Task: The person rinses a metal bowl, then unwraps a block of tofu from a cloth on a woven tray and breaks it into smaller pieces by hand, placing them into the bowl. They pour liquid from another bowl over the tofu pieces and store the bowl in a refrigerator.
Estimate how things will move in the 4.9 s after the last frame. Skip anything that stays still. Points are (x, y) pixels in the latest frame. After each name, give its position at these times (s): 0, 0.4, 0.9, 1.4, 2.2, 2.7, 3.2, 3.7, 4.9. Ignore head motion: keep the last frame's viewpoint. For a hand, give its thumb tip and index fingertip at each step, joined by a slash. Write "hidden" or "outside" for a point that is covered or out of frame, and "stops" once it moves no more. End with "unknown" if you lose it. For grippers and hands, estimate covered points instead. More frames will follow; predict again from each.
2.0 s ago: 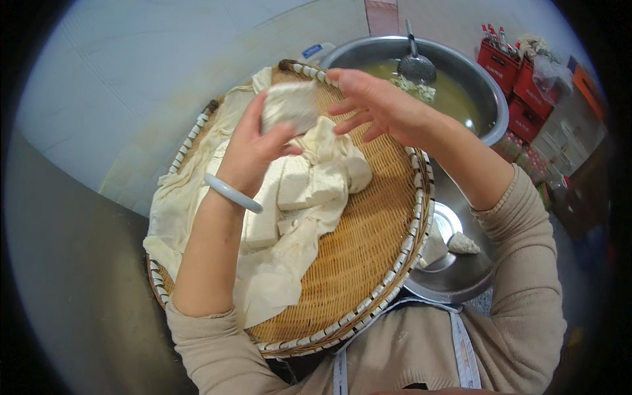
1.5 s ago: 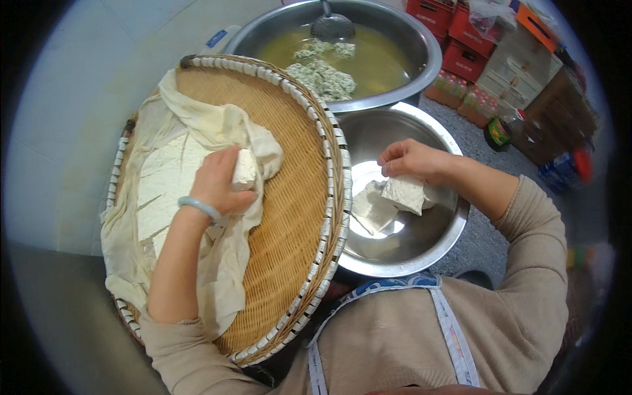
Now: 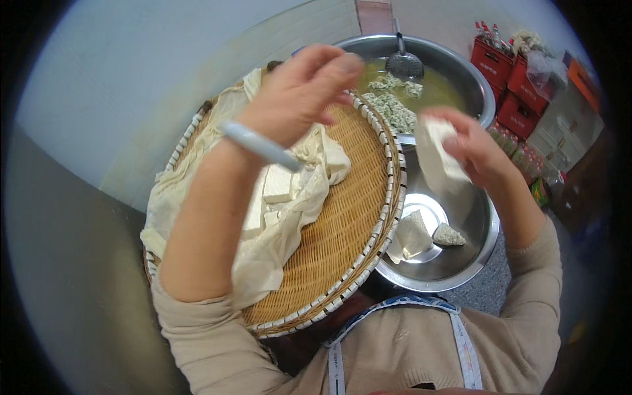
cream cheesecloth: (267, 247) (267, 247) (275, 237) (238, 186) (249, 167) (269, 215) (279, 216) stops
white tofu chunk: (439, 153) (435, 216) (435, 216) (435, 216) (435, 216) (435, 216) (435, 216) hidden hidden
white tofu chunk: hidden hidden hidden hidden (245, 136) (224, 115) (431, 170) (423, 218) (415, 197)
white tofu chunk: hidden hidden hidden hidden hidden hidden hidden (291, 163) (275, 151)
left hand: (339, 64)/(340, 69) (231, 173)/(231, 176) (261, 144)/(260, 151) (228, 112)/(241, 110) (239, 133)/(246, 139) (218, 110)/(224, 110) (284, 114)/(279, 114) (299, 150)/(292, 150) (279, 151)/(277, 142)
right hand: (445, 148)/(423, 115) (438, 192)/(436, 175) (322, 133)/(326, 126) (206, 84)/(210, 91) (247, 94)/(247, 100) (320, 107)/(321, 102) (422, 156)/(416, 153) (419, 201)/(419, 191) (315, 118)/(319, 109)

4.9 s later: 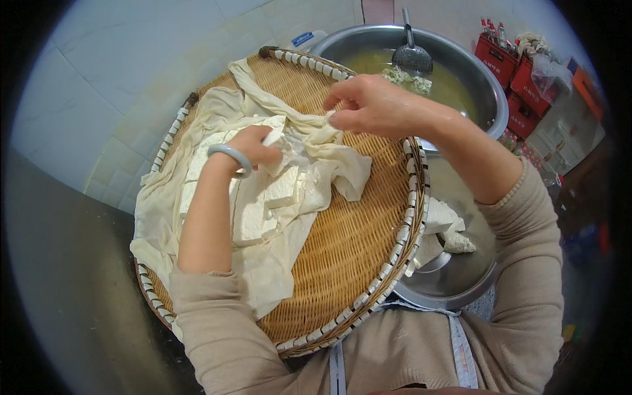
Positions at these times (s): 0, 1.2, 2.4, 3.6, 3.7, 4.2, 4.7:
cream cheesecloth: (269, 252) (269, 252) (269, 252) (281, 235) (275, 231) (283, 221) (249, 201)
white tofu chunk: (283, 188) (287, 188) (260, 187) (446, 249) (446, 249) hidden hidden
left hand: (283, 151)/(279, 140) (291, 197)/(282, 182) (254, 189)/(249, 173) (273, 270)/(262, 258) (272, 268)/(259, 257) (263, 131)/(243, 119) (247, 125)/(213, 111)
right hand: (332, 119)/(333, 106) (400, 212)/(398, 208) (439, 166)/(427, 137) (366, 126)/(357, 108) (313, 127)/(314, 113) (312, 103)/(314, 99) (197, 67)/(200, 71)

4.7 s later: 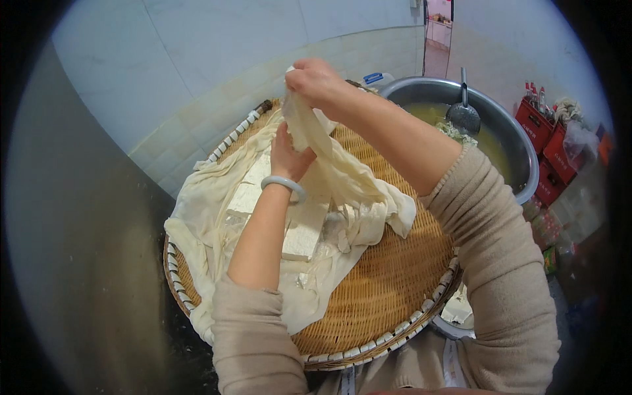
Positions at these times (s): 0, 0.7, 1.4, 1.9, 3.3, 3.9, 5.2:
cream cheesecloth: (331, 212) (333, 232) (374, 208) (395, 188) (339, 258) stops
white tofu chunk: (339, 159) (339, 159) (350, 157) (333, 159) (328, 159) (504, 188) hidden
left hand: (321, 145)/(289, 123) (321, 158)/(314, 145) (354, 166)/(339, 146) (340, 170)/(325, 139) (308, 131)/(306, 140) (289, 209)/(284, 199) (253, 214)/(246, 216)
right hand: (299, 77)/(300, 82) (390, 107)/(392, 106) (393, 116)/(392, 113) (381, 76)/(377, 80) (328, 163)/(336, 147) (506, 182)/(494, 166) (315, 293)/(305, 284)

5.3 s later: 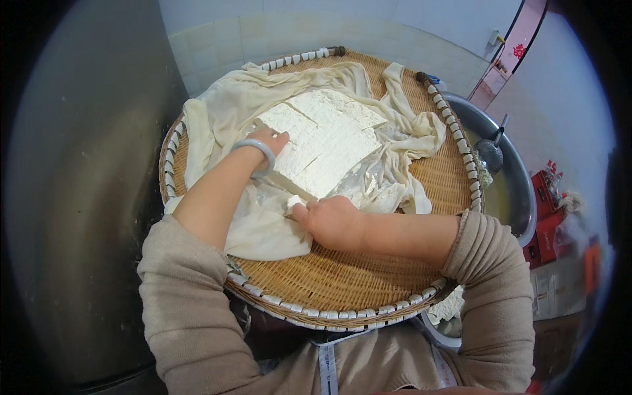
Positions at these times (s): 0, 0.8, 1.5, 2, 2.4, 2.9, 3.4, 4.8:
cream cheesecloth: (267, 219) (292, 221) (306, 235) (310, 243) (313, 249) (332, 225) stops
flat rectangular tofu piece: (286, 163) (286, 163) (316, 197) (318, 209) (321, 217) (378, 170) (481, 292) (422, 307)
thick square tofu piece: (318, 178) (318, 178) (318, 178) (318, 178) (318, 178) (318, 178) hidden (353, 211)
left hand: (281, 137)/(269, 139) (311, 157)/(293, 161) (331, 185)/(309, 178) (338, 196)/(315, 194) (335, 216)/(332, 207) (387, 143)/(382, 134) (432, 186)/(414, 180) (357, 192)/(341, 198)
right hand: (317, 228)/(310, 216) (365, 242)/(354, 244) (384, 234)/(388, 232) (385, 213)/(385, 211) (386, 218)/(384, 216) (444, 202)/(431, 157) (483, 284)/(481, 267) (467, 261)/(463, 257)

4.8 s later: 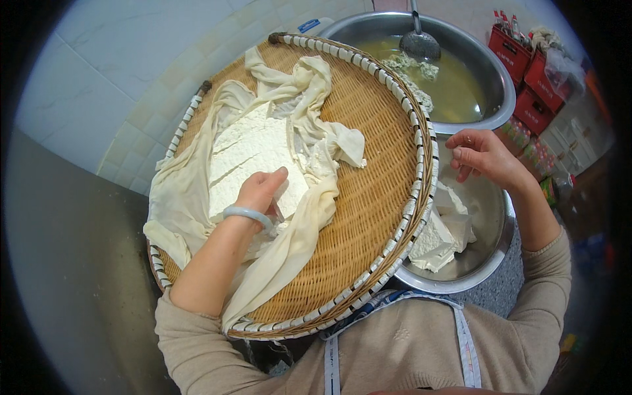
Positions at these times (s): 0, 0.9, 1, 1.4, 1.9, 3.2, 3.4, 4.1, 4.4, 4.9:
thick square tofu piece: (289, 193) (433, 115) (454, 154) (461, 200) hidden (462, 184) (462, 184) hidden hidden hidden
rectangular tofu piece: (227, 188) (227, 188) (227, 188) (227, 188) (223, 191) (206, 163) (467, 124) (456, 186) stops
left hand: (281, 173)/(278, 187) (346, 0)/(327, 14) (237, 68)/(254, 80) (211, 184)/(209, 192) (225, 174)/(225, 183) (196, 138)/(199, 116) (376, 51)/(375, 42) (230, 166)/(235, 178) (239, 168)/(237, 177) (246, 152)/(246, 166)
right hand: (454, 152)/(450, 150) (461, 113)/(421, 102) (472, 158)/(448, 140) (464, 200)/(464, 191) (461, 180)/(460, 160) (484, 113)/(459, 87) (505, 123)/(436, 77) (459, 177)/(461, 165) (459, 169)/(464, 159) (462, 168)/(465, 164)

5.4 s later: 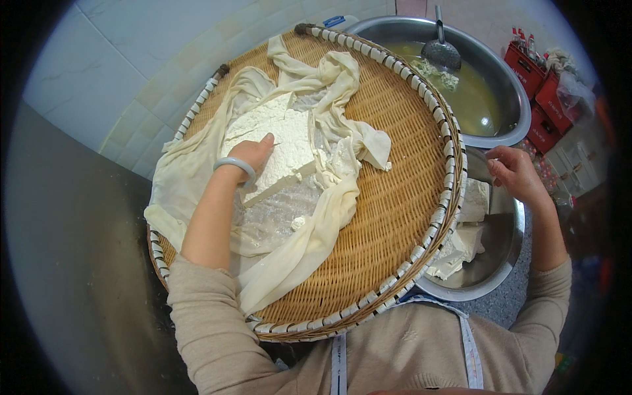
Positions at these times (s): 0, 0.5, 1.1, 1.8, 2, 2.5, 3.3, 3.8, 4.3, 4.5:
cream cheesecloth: (281, 212) (281, 212) (281, 212) (281, 212) (281, 212) (281, 212) (281, 212) (277, 200) (269, 198) (263, 192)
rectangular tofu piece: (267, 173) (268, 186) (484, 121) hidden hidden hidden hidden hidden hidden hidden
square tofu piece: (300, 154) (300, 154) (299, 152) (298, 151) (297, 151) (293, 160) (481, 197) (474, 195) stops
left hand: (268, 136)/(260, 155) (276, 181)/(274, 164) (477, 49)/(458, 42) (299, 143)/(279, 151) (305, 140)/(278, 148) (302, 150)/(291, 149) (237, 105)/(229, 107) (215, 164)/(209, 160) (183, 132)/(187, 132) (169, 85)/(177, 86)
right hand: (489, 162)/(489, 163) (486, 157)/(486, 159) (543, 145)/(498, 104) (433, 191)/(436, 179) (439, 186)/(440, 174) (486, 177)/(478, 175) (483, 201)/(477, 186) (470, 166)/(469, 155) (460, 116)/(455, 109) (441, 106)/(434, 99)

